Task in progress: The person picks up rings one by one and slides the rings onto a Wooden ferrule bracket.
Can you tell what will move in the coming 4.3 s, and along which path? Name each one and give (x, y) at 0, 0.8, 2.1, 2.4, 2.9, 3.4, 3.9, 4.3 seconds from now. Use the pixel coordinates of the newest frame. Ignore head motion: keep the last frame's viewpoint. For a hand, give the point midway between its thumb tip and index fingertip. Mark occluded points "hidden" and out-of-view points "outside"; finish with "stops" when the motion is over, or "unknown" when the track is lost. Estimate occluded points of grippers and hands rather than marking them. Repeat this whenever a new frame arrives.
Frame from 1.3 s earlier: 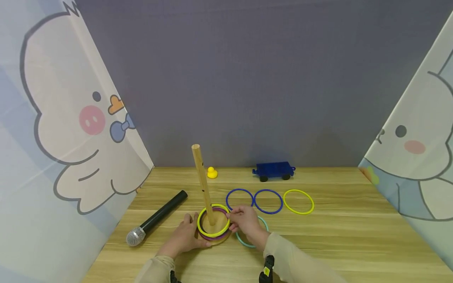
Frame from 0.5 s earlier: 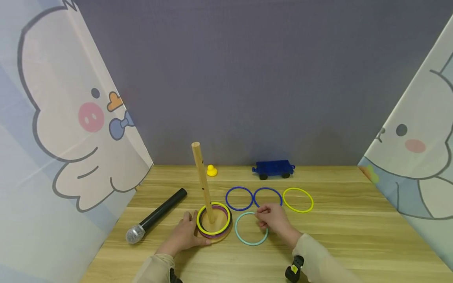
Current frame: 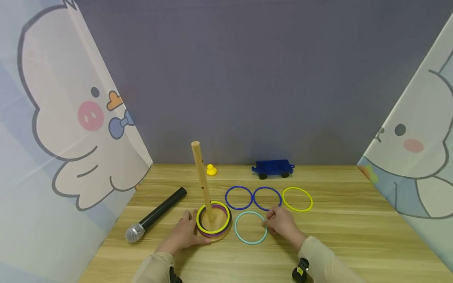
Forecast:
light teal plastic ring: (251, 227) (257, 237) (243, 198) (237, 190) (227, 177) (213, 158) (210, 159) (214, 173)
right hand: (266, 227) (271, 235) (261, 194) (255, 184) (246, 170) (235, 152) (229, 153) (231, 169)

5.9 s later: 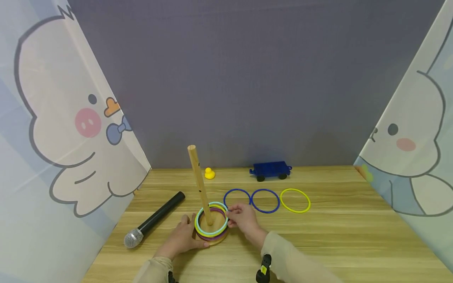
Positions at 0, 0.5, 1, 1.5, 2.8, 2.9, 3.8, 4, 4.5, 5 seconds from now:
yellow plastic ring: (295, 200) (295, 200) (295, 200) (295, 200) (295, 201) (295, 203) (290, 220) (287, 222) (275, 222) (264, 213)
right hand: (225, 217) (228, 219) (248, 216) (276, 215) (310, 217) (312, 219) (309, 226) (305, 226) (292, 224) (281, 212)

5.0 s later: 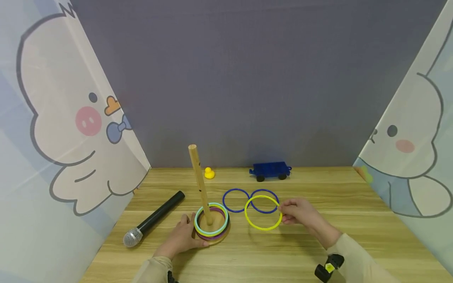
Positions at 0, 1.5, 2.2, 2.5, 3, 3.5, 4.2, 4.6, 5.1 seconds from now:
yellow plastic ring: (263, 213) (220, 168) (205, 161) (208, 175) (211, 200) (212, 214) (217, 216) stops
right hand: (280, 212) (241, 161) (225, 154) (226, 169) (226, 195) (225, 210) (234, 216) (254, 214) (274, 215)

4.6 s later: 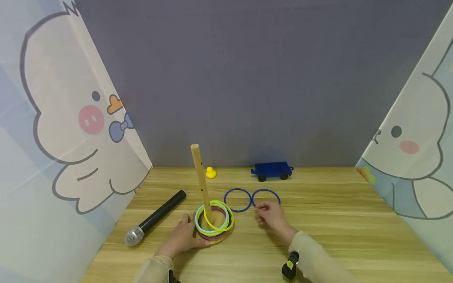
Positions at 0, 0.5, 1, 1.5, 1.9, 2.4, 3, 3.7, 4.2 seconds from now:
blue plastic ring: (266, 201) (266, 201) (270, 214) (273, 222) (272, 223) (267, 220) (259, 212) (248, 200) (236, 191)
right hand: (255, 214) (276, 215) (286, 222) (288, 224) (287, 225) (283, 220) (275, 211) (265, 196) (253, 184)

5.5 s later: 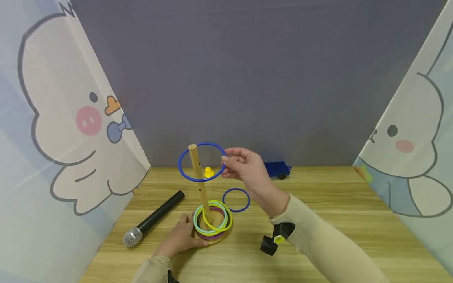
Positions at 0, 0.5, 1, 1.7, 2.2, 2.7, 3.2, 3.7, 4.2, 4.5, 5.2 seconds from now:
blue plastic ring: (202, 162) (212, 182) (216, 204) (213, 215) stops
blue plastic ring: (236, 200) (236, 200) (236, 200) (236, 200) (237, 200) (254, 217) (260, 222) (262, 221) (259, 214) (254, 209) (239, 192)
right hand: (223, 156) (228, 177) (230, 202) (230, 213) (246, 214) (269, 218) (277, 224) (277, 224) (276, 212) (271, 205) (256, 188)

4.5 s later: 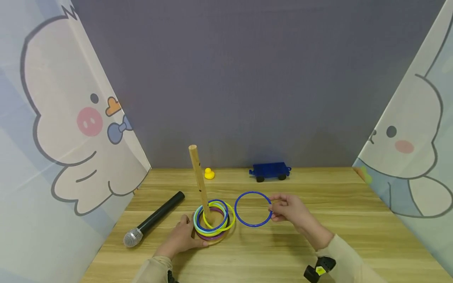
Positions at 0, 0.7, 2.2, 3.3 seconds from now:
blue plastic ring: (253, 209) (238, 192) (202, 170) (213, 212)
right hand: (270, 205) (256, 188) (220, 165) (225, 212)

